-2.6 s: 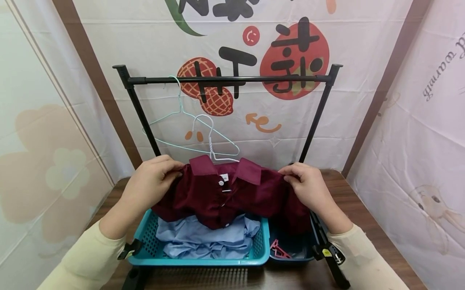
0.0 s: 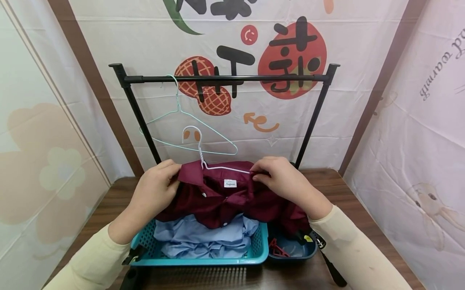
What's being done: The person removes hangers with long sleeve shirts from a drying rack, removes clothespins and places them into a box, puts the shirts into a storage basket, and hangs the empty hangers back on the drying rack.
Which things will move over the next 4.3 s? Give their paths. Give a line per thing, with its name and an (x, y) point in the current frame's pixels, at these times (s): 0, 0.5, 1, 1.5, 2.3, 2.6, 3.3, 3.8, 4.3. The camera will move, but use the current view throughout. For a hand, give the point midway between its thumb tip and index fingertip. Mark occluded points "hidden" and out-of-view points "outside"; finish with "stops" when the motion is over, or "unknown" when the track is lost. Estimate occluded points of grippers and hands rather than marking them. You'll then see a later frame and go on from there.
white wire hanger: (209, 169) (205, 168) (202, 167) (201, 166) (199, 167) (199, 167) (201, 168) (204, 173) (202, 173)
left hand: (173, 175) (169, 175) (166, 173) (164, 173) (161, 173) (161, 172) (163, 171) (167, 174) (166, 175)
right hand: (242, 176) (248, 176) (257, 174) (265, 176) (267, 181) (265, 183) (251, 201) (247, 212) (257, 206)

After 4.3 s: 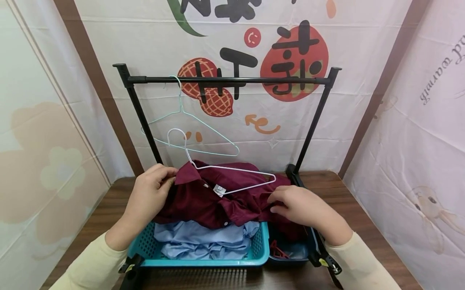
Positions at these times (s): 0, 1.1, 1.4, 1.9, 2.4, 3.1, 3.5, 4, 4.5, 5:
white wire hanger: (205, 174) (211, 180) (214, 182) (215, 182) (222, 180) (232, 178) (239, 177) (247, 176) (255, 175) (264, 170)
left hand: (169, 175) (175, 178) (177, 179) (179, 182) (177, 184) (170, 186) (166, 190) (162, 191) (157, 193) (156, 199)
right hand: (259, 207) (255, 185) (255, 191) (259, 189) (268, 188) (279, 188) (285, 186) (292, 187) (301, 187) (311, 185)

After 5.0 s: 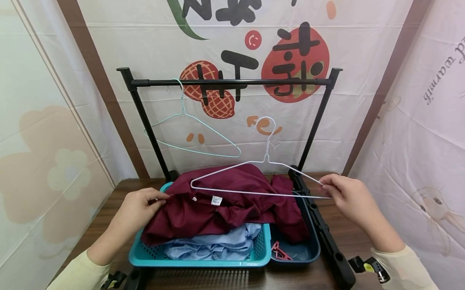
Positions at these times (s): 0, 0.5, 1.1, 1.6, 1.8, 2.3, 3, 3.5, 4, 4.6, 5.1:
white wire hanger: (265, 171) (267, 168) (273, 163) (273, 162) (273, 162) (271, 162) (275, 148) (279, 119) (278, 108) (272, 116) (269, 126)
left hand: (158, 200) (159, 208) (158, 189) (144, 146) (139, 135) (141, 127) (143, 129) (144, 131) stops
right hand: (312, 186) (315, 184) (320, 179) (322, 178) (321, 178) (321, 178) (325, 168) (326, 143) (321, 129) (310, 131) (304, 140)

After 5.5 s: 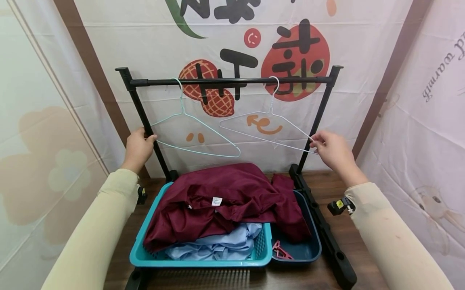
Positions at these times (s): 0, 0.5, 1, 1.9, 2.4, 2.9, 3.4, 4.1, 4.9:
maroon long sleeve shirt: (226, 204) (226, 204) (226, 204) (226, 204) (226, 204) (226, 204) (225, 204) (217, 199) (211, 207)
left hand: (144, 136) (145, 136) (145, 137) (146, 139) (145, 147) (165, 177) (177, 192) (173, 192) (176, 216)
right hand: (302, 141) (302, 141) (310, 140) (277, 179) (271, 189) (267, 197) (262, 205) (247, 172) (219, 211)

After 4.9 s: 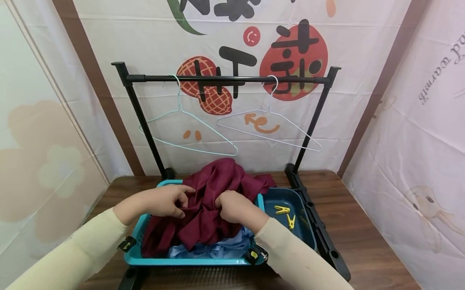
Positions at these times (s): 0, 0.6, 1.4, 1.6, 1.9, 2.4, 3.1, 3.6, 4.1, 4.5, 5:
maroon long sleeve shirt: (207, 205) (208, 206) (207, 210) (207, 210) (207, 211) (207, 209) (208, 211) (212, 218) (214, 216) (210, 221) (210, 219)
left hand: (173, 214) (181, 222) (199, 172) (201, 178) (200, 180) (197, 167) (190, 189) (188, 227) (194, 243) (200, 215) (207, 180)
right hand: (216, 209) (216, 217) (237, 172) (236, 176) (238, 181) (240, 169) (232, 178) (217, 214) (216, 242) (218, 225) (224, 176)

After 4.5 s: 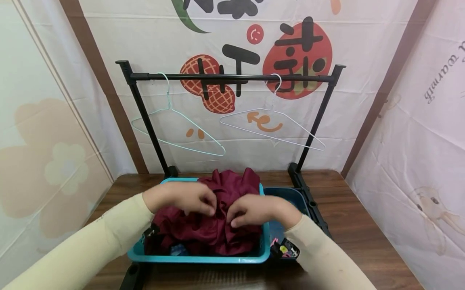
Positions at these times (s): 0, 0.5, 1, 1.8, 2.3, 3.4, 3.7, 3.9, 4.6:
maroon long sleeve shirt: (212, 219) (213, 217) (212, 216) (211, 222) (209, 217) (211, 232) (214, 221) (214, 220) (208, 220)
left hand: (203, 213) (210, 178) (207, 177) (205, 175) (202, 162) (199, 235) (201, 221) (201, 217) (189, 222)
right hand: (221, 223) (227, 174) (227, 186) (221, 188) (219, 168) (223, 219) (223, 205) (221, 197) (211, 219)

